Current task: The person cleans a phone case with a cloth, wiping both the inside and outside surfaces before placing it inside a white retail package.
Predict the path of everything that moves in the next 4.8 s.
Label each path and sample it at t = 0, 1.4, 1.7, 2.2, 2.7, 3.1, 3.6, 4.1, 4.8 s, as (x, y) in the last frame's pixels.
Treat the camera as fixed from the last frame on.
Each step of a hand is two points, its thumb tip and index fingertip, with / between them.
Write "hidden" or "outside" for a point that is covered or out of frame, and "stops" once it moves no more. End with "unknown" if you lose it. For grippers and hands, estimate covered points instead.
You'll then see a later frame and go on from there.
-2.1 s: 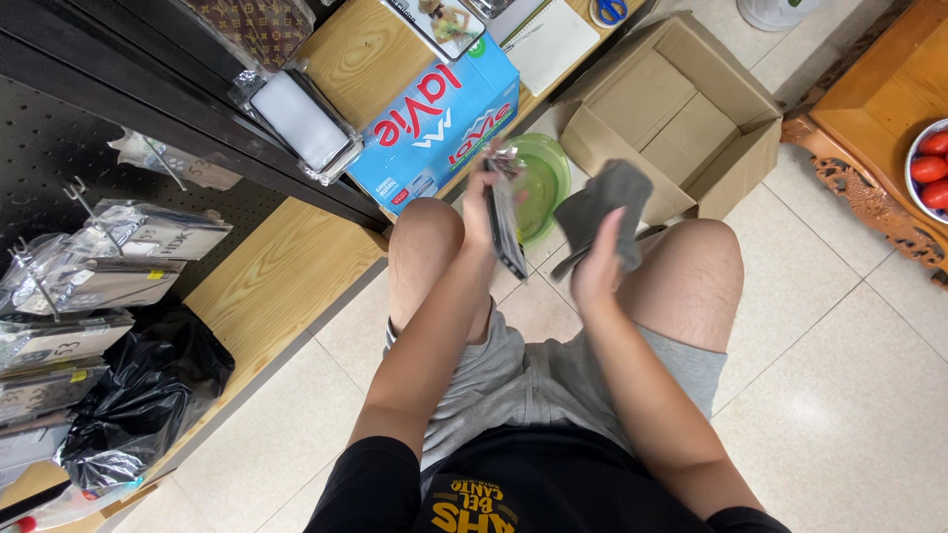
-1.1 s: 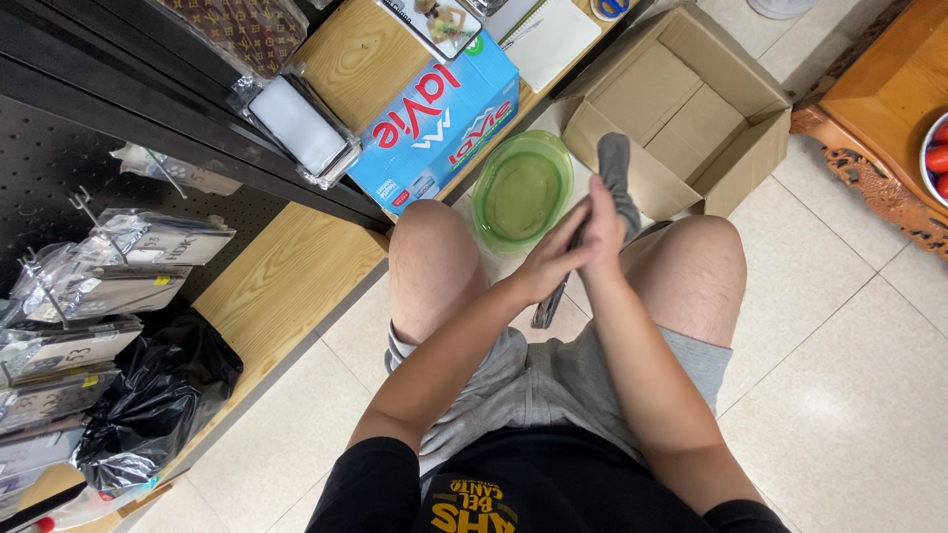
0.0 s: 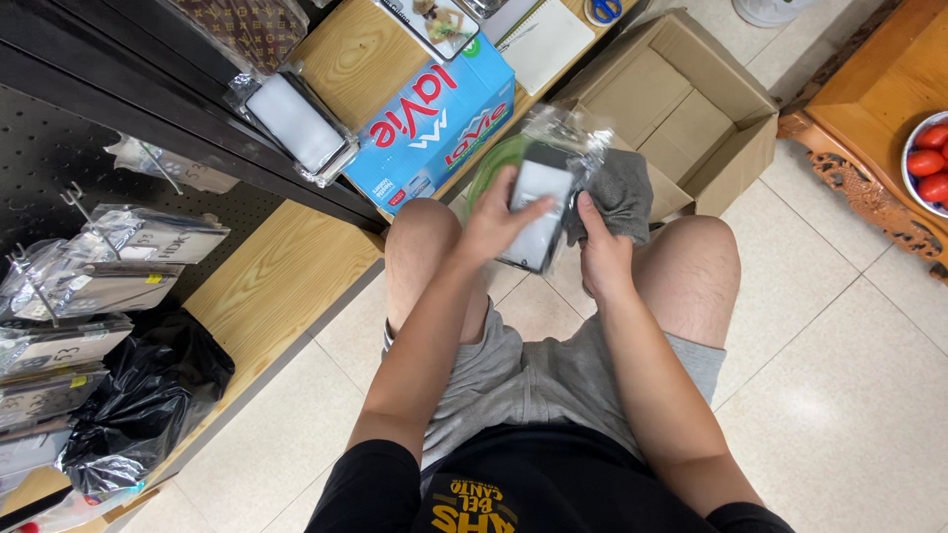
gray cleaning cloth: (622, 195) (650, 176) (582, 220) (582, 211) (609, 230) (654, 202) (672, 194) (705, 192) (551, 250)
blue-and-white phone case in clear bag: (541, 203) (569, 240) (548, 190) (515, 172) (571, 206) (582, 241) (592, 238) (567, 226) (469, 198)
left hand: (556, 204)/(532, 183) (582, 248)/(564, 220) (524, 178)/(537, 171) (532, 169)/(509, 167) (578, 212)/(550, 195) (591, 247)/(569, 218) (597, 252)/(577, 223) (573, 244)/(558, 220) (462, 169)/(489, 183)
right hand: (584, 194)/(578, 208) (654, 160)/(630, 163) (559, 191)/(562, 211) (568, 199)/(555, 215) (574, 179)/(564, 217) (631, 167)/(612, 189) (659, 164)/(646, 167) (721, 158)/(668, 182) (525, 229)/(524, 240)

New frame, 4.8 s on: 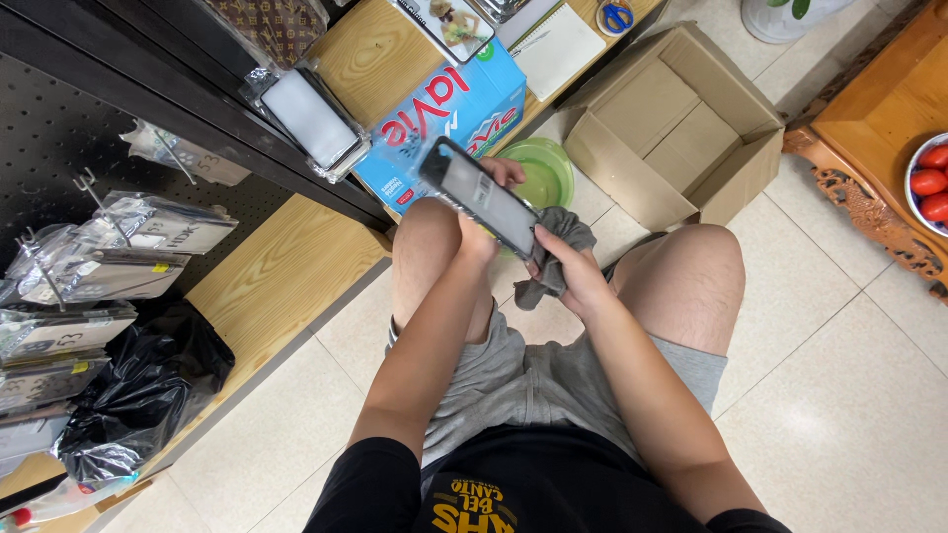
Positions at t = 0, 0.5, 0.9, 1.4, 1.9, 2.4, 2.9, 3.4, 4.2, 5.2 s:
gray cleaning cloth: (560, 252) (606, 224) (611, 218) (602, 219) (580, 217) (558, 226) (584, 198) (615, 205) (574, 221) (605, 194)
blue-and-white phone case in clear bag: (480, 197) (560, 140) (369, 105) (307, 122) stops
picture phone case in white retail package: (450, 22) (450, 22) (450, 22) (450, 22) (450, 22) (450, 22) (450, 21) (494, 91) (535, 174) (540, 191)
left hand: (475, 169)/(500, 183) (547, 197)/(539, 182) (379, 147)/(373, 143) (332, 161)/(290, 159) (408, 141)/(401, 143) (457, 71)/(449, 85) (454, 73)/(439, 73) (522, 145)/(487, 109) (541, 159)/(508, 150) (516, 148)/(508, 142)
right hand: (535, 230)/(533, 241) (572, 192)/(566, 219) (588, 185)/(569, 190) (580, 188)/(561, 194) (583, 188)/(567, 200) (565, 230)/(573, 251) (606, 189)/(580, 229) (656, 178)/(631, 183) (549, 211)/(551, 210) (588, 186)/(592, 187)

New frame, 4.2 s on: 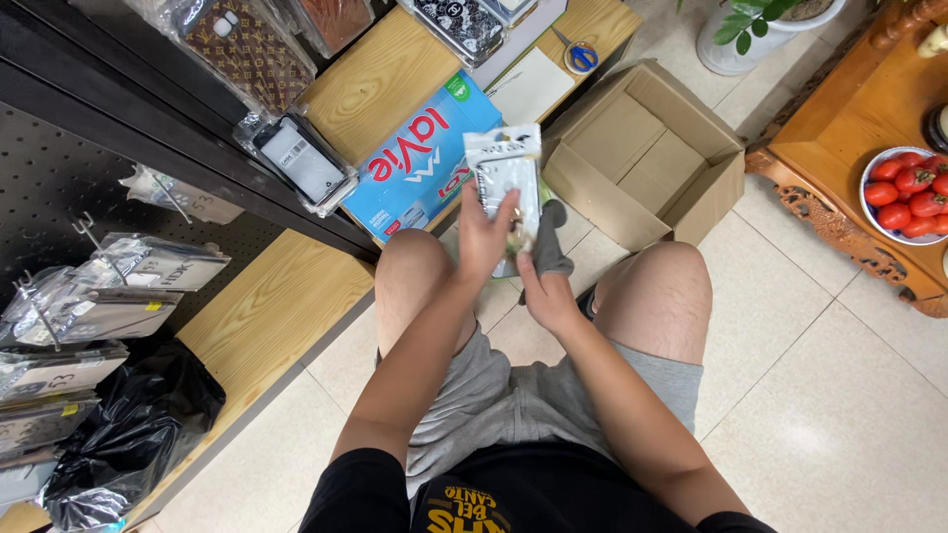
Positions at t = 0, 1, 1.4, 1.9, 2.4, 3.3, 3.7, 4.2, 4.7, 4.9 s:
gray cleaning cloth: (550, 243) (577, 217) (556, 247) (548, 245) (615, 208) (514, 244) (527, 237) (584, 200) (623, 198) (603, 212)
picture phone case in white retail package: (505, 200) (510, 216) (533, 208) (503, 191) (551, 248) (480, 193) (517, 195) (536, 284) (505, 231) (502, 247)
left hand: (516, 187)/(486, 181) (493, 179)/(486, 174) (534, 208)/(525, 193) (514, 185)/(493, 190) (565, 249)/(541, 233) (487, 191)/(476, 158) (494, 195)/(530, 184) (543, 220)/(569, 210) (499, 214)/(539, 219) (503, 234)/(545, 221)
right hand: (525, 235)/(529, 234) (561, 211)/(566, 212) (535, 230)/(526, 236) (521, 237)/(516, 249) (580, 201)/(566, 231) (493, 288)/(489, 266) (503, 283)/(494, 255) (571, 204)/(570, 188) (596, 234)/(600, 205) (590, 241)/(591, 207)

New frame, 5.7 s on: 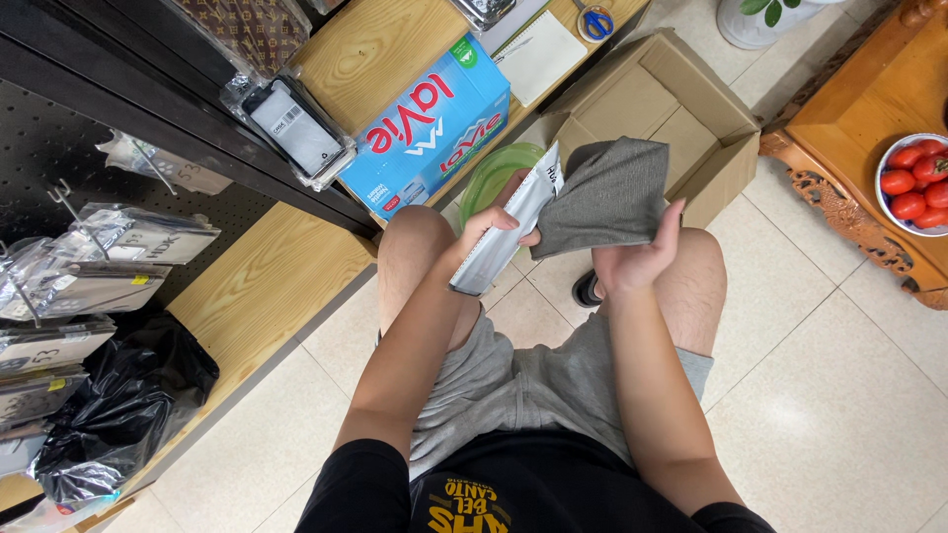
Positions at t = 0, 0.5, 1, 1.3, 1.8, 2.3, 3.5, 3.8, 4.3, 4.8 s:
gray cleaning cloth: (604, 197) (604, 194) (522, 244) (541, 228) (600, 194) (621, 189) (576, 197) (614, 173) (583, 209) (551, 209)
picture phone case in white retail package: (508, 222) (471, 188) (498, 180) (527, 200) (549, 263) (551, 241) (539, 251) (558, 256) (513, 183) (510, 180)
left hand: (519, 211)/(546, 175) (472, 158)/(456, 139) (505, 174)/(485, 136) (493, 182)/(522, 148) (560, 211)/(580, 171) (567, 249)/(579, 183) (540, 200)/(561, 165) (588, 262)/(589, 189) (507, 180)/(483, 131) (522, 166)/(484, 118)
right hand: (682, 198)/(644, 164) (634, 210)/(607, 183) (507, 277)/(494, 275) (527, 255)/(507, 245) (570, 200)/(549, 187) (643, 189)/(615, 161) (566, 214)/(537, 201) (603, 186)/(582, 173) (618, 182)/(582, 174) (521, 230)/(528, 202)

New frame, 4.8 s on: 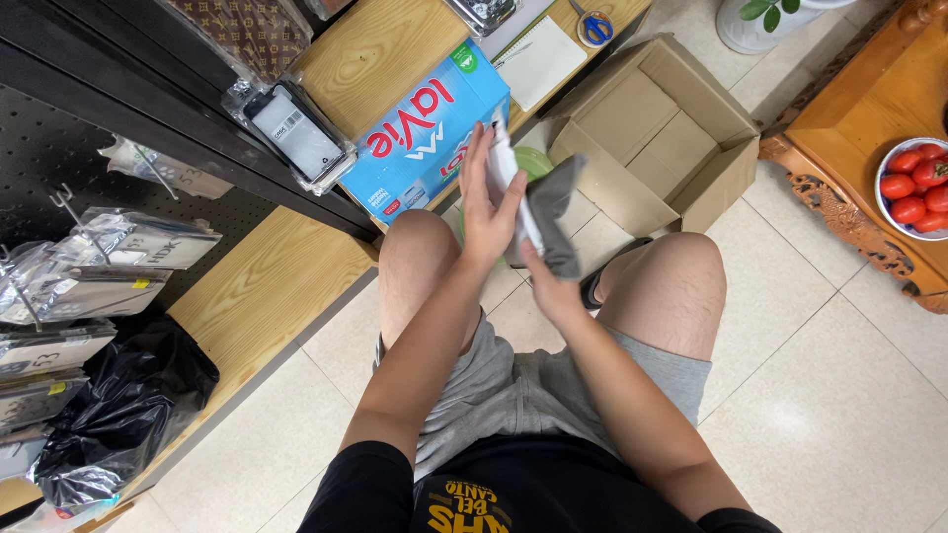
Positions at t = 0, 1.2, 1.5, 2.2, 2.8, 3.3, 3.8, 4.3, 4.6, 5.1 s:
gray cleaning cloth: (551, 215) (585, 200) (606, 182) (520, 251) (567, 209) (614, 185) (593, 214) (556, 218) (602, 192) (580, 216)
picture phone case in white retail package: (510, 187) (545, 262) (561, 271) (471, 191) (538, 256) (566, 276) (493, 199) (533, 242) (553, 259) (526, 189)
left hand: (521, 172)/(484, 125) (552, 215)/(564, 175) (597, 272)/(602, 201) (479, 179)/(448, 133) (528, 205)/(551, 168) (587, 292)/(615, 214) (511, 192)/(485, 125) (537, 201)/(550, 157) (591, 259)/(584, 190) (521, 206)/(505, 136)
right hand: (521, 235)/(528, 208) (582, 226)/(547, 215) (625, 209)/(600, 195) (534, 293)/(517, 283) (555, 224)/(532, 212) (643, 178)/(617, 180) (613, 218)/(599, 192) (546, 233)/(512, 224) (589, 210)/(538, 208) (601, 194)/(576, 184)

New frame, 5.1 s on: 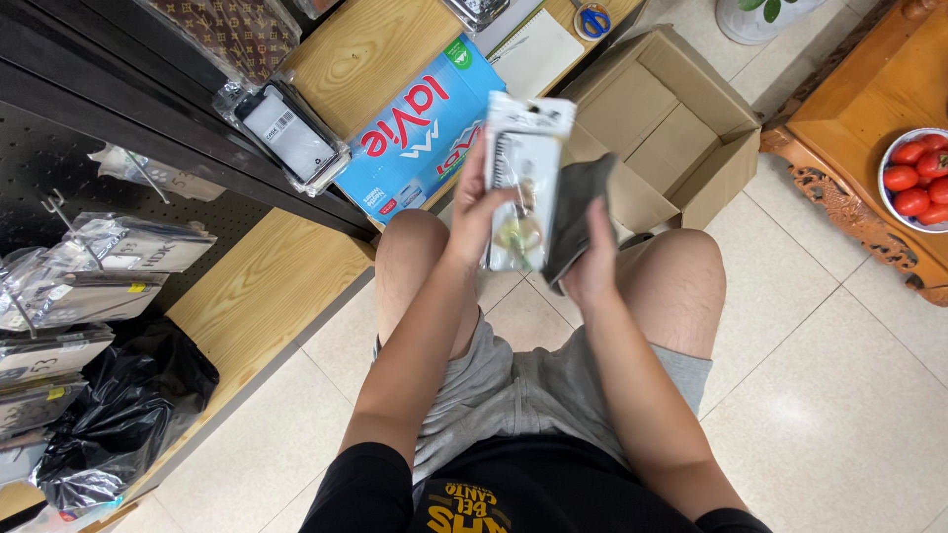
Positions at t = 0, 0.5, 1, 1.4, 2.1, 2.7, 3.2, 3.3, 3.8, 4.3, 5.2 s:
gray cleaning cloth: (578, 212) (558, 216) (510, 228) (564, 210) (620, 173) (520, 240) (602, 189) (619, 175) (577, 210) (586, 202) (562, 204)
picture phone case in white retail package: (523, 185) (505, 178) (453, 186) (539, 233) (561, 272) (500, 211) (546, 273) (560, 270) (527, 205) (520, 214) (505, 226)
left hand: (518, 202)/(501, 131) (518, 179)/(495, 120) (442, 150)/(418, 133) (533, 190)/(547, 150) (598, 266)/(612, 215) (495, 172)/(489, 143) (578, 229)/(580, 189) (595, 264)/(597, 197) (527, 205)/(498, 145) (544, 185)/(525, 166) (561, 236)/(559, 198)
right hand: (599, 190)/(573, 179) (516, 235)/(535, 202) (513, 273)/(495, 269) (542, 227)/(514, 232) (657, 181)/(614, 186) (506, 253)/(502, 239) (585, 186)/(556, 207) (609, 167)/(578, 185) (556, 195)/(564, 178) (562, 194)/(556, 185) (541, 210)/(563, 183)

